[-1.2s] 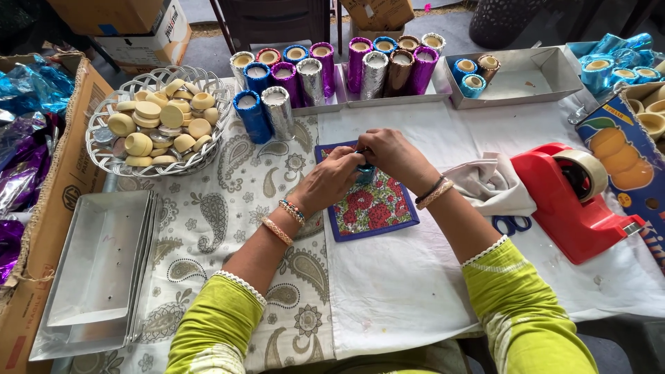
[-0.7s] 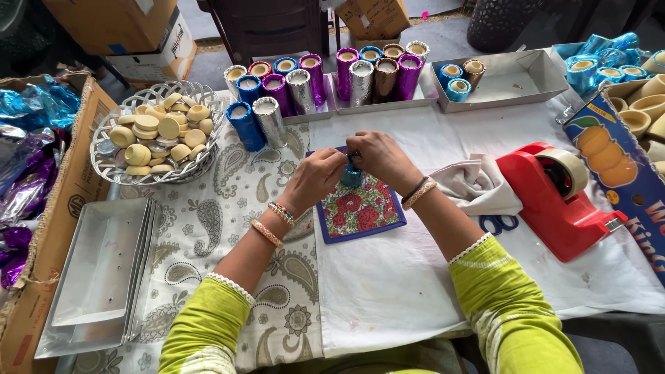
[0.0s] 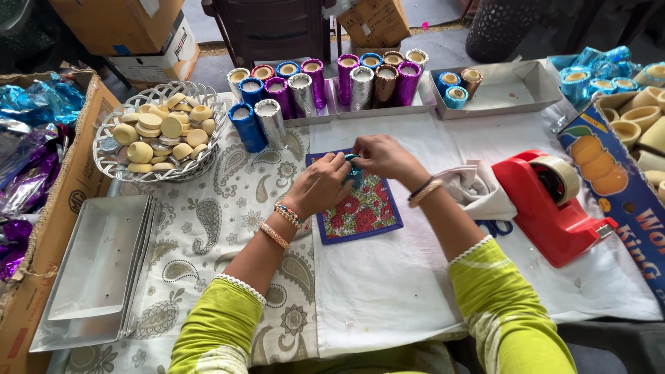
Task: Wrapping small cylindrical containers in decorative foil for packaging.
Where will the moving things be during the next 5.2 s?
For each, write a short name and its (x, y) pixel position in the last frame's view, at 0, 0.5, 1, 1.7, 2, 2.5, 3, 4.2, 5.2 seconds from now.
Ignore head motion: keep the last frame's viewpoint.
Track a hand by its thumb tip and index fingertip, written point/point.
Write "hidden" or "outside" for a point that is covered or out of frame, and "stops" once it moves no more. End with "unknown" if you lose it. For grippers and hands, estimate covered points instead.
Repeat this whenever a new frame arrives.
left hand: (349, 180)/(344, 169) (349, 183)/(346, 168) (355, 182)/(354, 167) (354, 176)/(348, 167) (356, 176)/(350, 167) (359, 176)/(350, 169) (355, 174)/(353, 166) (355, 180)/(348, 154) (352, 183)/(347, 154)
right hand: (358, 157)/(360, 151) (365, 179)/(357, 165) (365, 177)/(362, 167) (363, 177)/(358, 167) (363, 175)/(355, 165) (360, 149)/(361, 148) (360, 153)/(363, 149) (355, 154)/(357, 145) (370, 165)/(359, 156)

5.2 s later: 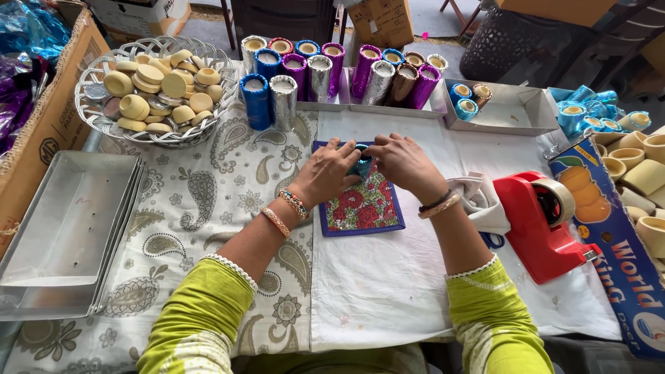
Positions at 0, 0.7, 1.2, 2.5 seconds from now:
left hand: (357, 180)/(356, 150) (359, 179)/(356, 156) (365, 174)/(360, 160) (362, 171)/(366, 161)
right hand: (377, 165)/(366, 154) (362, 172)/(361, 164) (366, 172)/(364, 162) (372, 169)/(368, 160)

